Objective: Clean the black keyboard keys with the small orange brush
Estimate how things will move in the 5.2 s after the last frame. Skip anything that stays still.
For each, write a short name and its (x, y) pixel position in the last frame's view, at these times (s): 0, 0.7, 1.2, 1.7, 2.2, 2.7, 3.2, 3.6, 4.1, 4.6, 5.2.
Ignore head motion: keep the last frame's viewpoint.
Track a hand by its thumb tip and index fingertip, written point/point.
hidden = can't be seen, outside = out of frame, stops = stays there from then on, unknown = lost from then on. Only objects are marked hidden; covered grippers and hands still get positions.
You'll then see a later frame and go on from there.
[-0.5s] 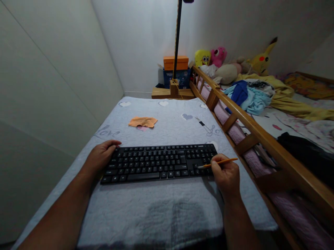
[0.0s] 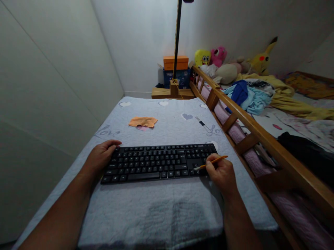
small orange brush: (211, 162) (210, 150) (198, 146) (199, 148) (199, 150) (199, 152) (199, 153) (200, 157) (202, 157) (202, 159) (200, 163)
right hand: (208, 161)/(208, 167) (205, 150)/(201, 150) (195, 146)/(190, 147) (195, 147)/(191, 150) (196, 148)/(192, 152) (197, 151)/(193, 155) (196, 152)/(193, 156) (198, 158)/(194, 162) (199, 157)/(195, 160) (199, 159)/(196, 163) (197, 162)/(195, 168)

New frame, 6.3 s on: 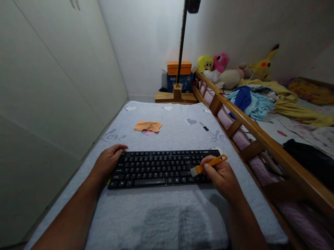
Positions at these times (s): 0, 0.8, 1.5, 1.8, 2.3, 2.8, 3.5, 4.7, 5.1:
small orange brush: (209, 165) (201, 163) (192, 166) (204, 166) (183, 166) (188, 166) (209, 164) (186, 164) (185, 164)
right hand: (204, 165)/(200, 169) (198, 166)/(194, 168) (188, 168)/(185, 171) (199, 166)/(197, 171) (179, 167)/(176, 171) (184, 167)/(181, 170) (204, 164)/(200, 167) (183, 166)/(179, 170) (180, 165)/(177, 169)

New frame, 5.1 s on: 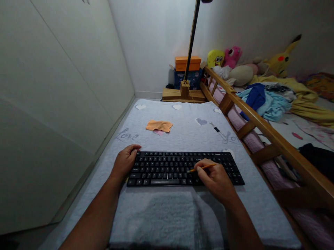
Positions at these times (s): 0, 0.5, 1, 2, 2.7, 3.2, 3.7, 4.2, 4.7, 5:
small orange brush: (202, 168) (187, 170) (192, 171) (187, 173) (163, 171) (176, 170) (172, 170) (158, 171) (136, 170) (124, 169)
left hand: (137, 150)/(141, 148) (137, 150)/(141, 148) (137, 150)/(141, 148) (177, 177)/(179, 169) (169, 171)/(172, 175) (180, 171)/(181, 172) (175, 171)/(177, 173) (161, 170)/(162, 174) (140, 170)/(139, 171) (131, 169)/(129, 170)
right hand: (197, 169)/(193, 173) (185, 171)/(181, 175) (189, 170)/(185, 175) (185, 173)/(184, 177) (236, 151)/(235, 150) (236, 154)/(235, 154) stops

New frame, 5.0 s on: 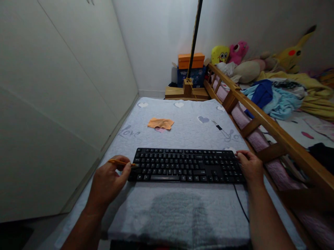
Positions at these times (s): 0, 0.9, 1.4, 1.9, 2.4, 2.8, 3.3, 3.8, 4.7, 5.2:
small orange brush: (124, 163) (143, 166) (124, 165) (125, 165) (135, 172) (152, 173) (136, 172) (120, 173) (114, 174) (138, 183)
left hand: (131, 163)/(129, 165) (148, 166)/(148, 169) (130, 165)/(129, 169) (130, 165)/(129, 168) (141, 171)/(141, 172) (156, 173)/(157, 175) (142, 172)/(142, 175) (127, 171)/(126, 175) (121, 173)/(120, 175) (143, 182)/(145, 184)

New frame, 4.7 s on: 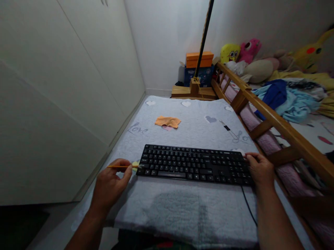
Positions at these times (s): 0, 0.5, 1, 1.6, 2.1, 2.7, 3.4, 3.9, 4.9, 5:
small orange brush: (126, 167) (148, 177) (126, 175) (148, 182) (136, 179) (115, 177) (127, 175) (146, 184) (161, 180) (159, 179)
left hand: (132, 167)/(131, 168) (153, 176)/(154, 179) (133, 174)/(132, 175) (153, 181)/(155, 183) (142, 178)/(142, 181) (125, 174)/(125, 175) (135, 172)/(137, 173) (150, 181)/(151, 185) (164, 178)/(165, 183) (161, 178)/(164, 182)

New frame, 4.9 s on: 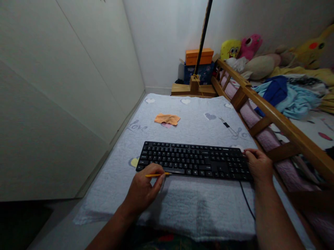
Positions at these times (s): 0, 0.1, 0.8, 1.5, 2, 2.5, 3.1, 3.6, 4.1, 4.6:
small orange brush: (159, 175) (157, 174) (160, 177) (172, 186) (187, 183) (182, 176) (184, 176) (178, 176) (196, 179) (217, 181)
left hand: (162, 173)/(164, 178) (160, 173)/(162, 176) (164, 176)/(166, 180) (173, 183)/(176, 186) (170, 182)/(170, 172) (144, 139)/(145, 137) (144, 143)/(147, 140) stops
right hand: (246, 152)/(244, 152) (246, 152)/(244, 152) (248, 152)/(246, 151) (189, 182)/(180, 178) (184, 183)/(180, 188) (177, 177)/(173, 180) (182, 176)/(177, 180) (176, 177)/(170, 179) (193, 178)/(187, 181) (211, 180)/(206, 181)

